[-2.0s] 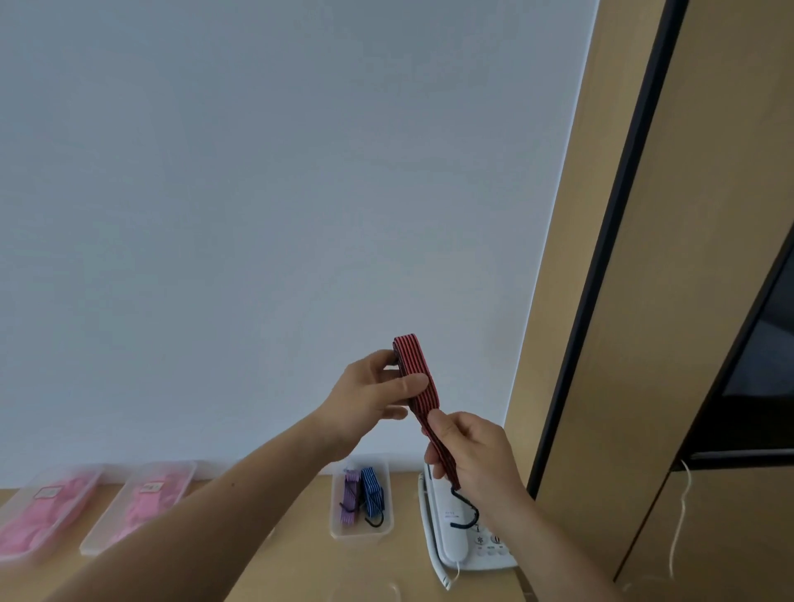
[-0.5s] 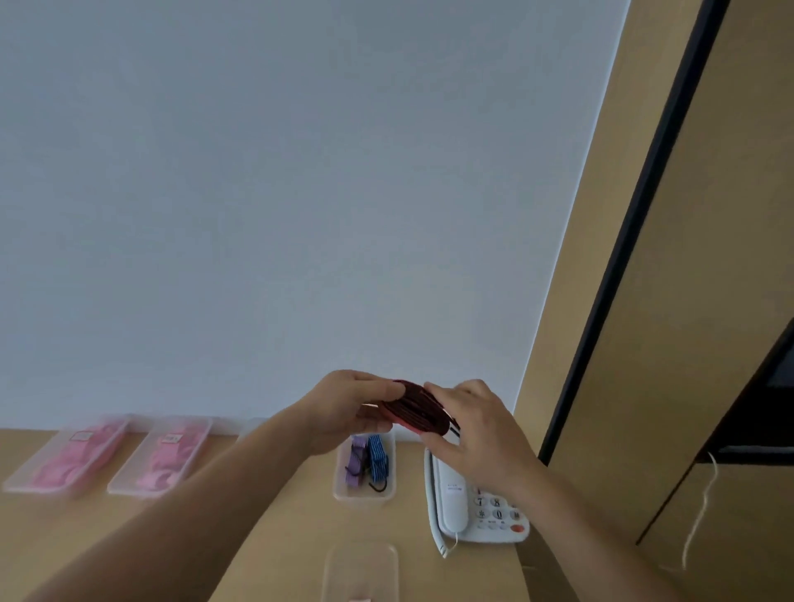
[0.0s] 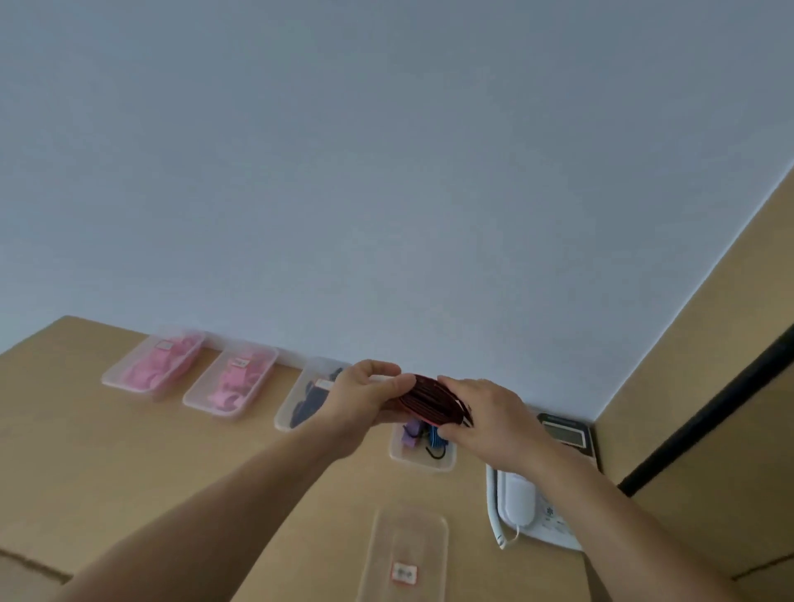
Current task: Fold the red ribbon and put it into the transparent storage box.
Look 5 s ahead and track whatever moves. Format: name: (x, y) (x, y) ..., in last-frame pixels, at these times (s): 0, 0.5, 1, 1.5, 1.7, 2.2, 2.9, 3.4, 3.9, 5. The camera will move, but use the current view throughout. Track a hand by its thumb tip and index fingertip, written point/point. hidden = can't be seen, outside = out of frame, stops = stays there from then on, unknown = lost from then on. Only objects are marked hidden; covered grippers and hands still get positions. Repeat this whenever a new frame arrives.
red striped ribbon with hook: (429, 401) (426, 414) (425, 439) (420, 461) (422, 464) (435, 457) (434, 456) (433, 456) (424, 462) (431, 454)
transparent box lid with label: (406, 560) (406, 560) (406, 560) (406, 560) (406, 560) (406, 560) (406, 560) (406, 560) (406, 560) (401, 580)
left hand: (411, 379)/(400, 377) (403, 404)/(402, 401) (407, 430)/(405, 423) (408, 451)/(407, 434) (408, 447)/(413, 437) (421, 442)/(428, 430) (417, 443)/(420, 431) (418, 428)/(418, 399) (416, 437)/(413, 406) (354, 553)/(369, 509)
right hand: (436, 425)/(429, 379) (431, 400)/(415, 392) (433, 418)/(422, 421) (427, 443)/(425, 441) (430, 446)/(427, 444) (459, 424)/(450, 429) (426, 409)/(420, 403) (430, 422)/(429, 412) (430, 430)/(431, 411) (383, 585)/(447, 586)

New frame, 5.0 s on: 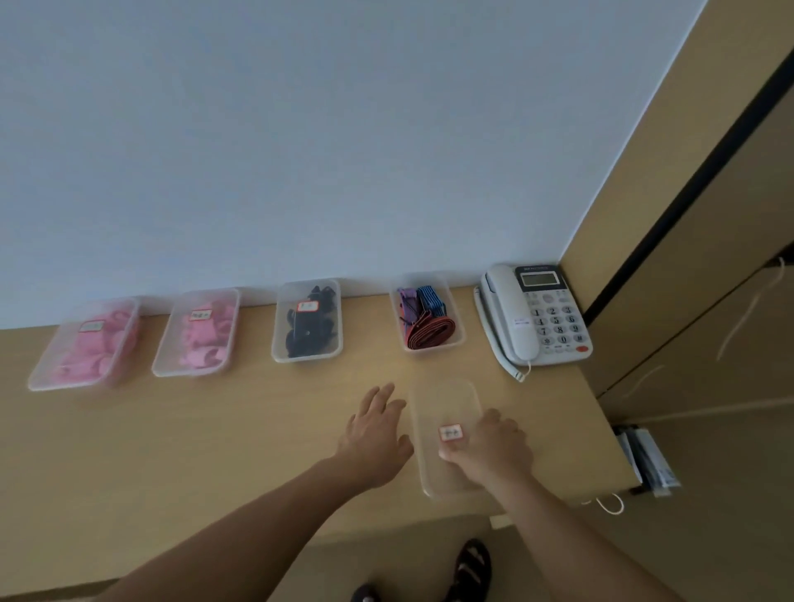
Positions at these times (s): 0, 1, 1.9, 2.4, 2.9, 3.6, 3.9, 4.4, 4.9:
transparent box lid with label: (450, 437) (434, 339) (425, 310) stops
left hand: (406, 433)/(402, 396) (401, 325)/(397, 334) (390, 304)/(390, 307) (416, 308)/(408, 280) (444, 305)/(413, 279) (440, 309)/(412, 281) (442, 306)/(411, 278) (434, 300)/(409, 277) (433, 304)/(407, 282)
right hand: (437, 447)/(486, 427) (447, 318)/(452, 333) (441, 285)/(449, 290) (440, 290)/(449, 293) (442, 267)/(447, 283) (437, 275)/(443, 293) (441, 300)/(445, 309) (450, 320)/(451, 333) (449, 336)/(451, 339)

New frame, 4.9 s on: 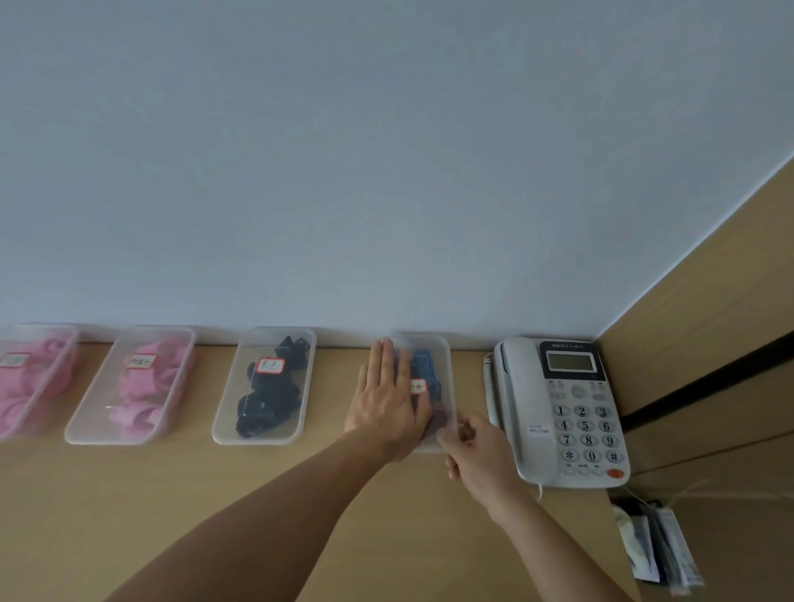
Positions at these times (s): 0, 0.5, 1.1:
left hand: (426, 386)/(399, 345) (425, 386)/(402, 346) (407, 398)/(392, 349)
right hand: (441, 429)/(443, 432) (453, 416)/(447, 447) (450, 406)/(453, 426)

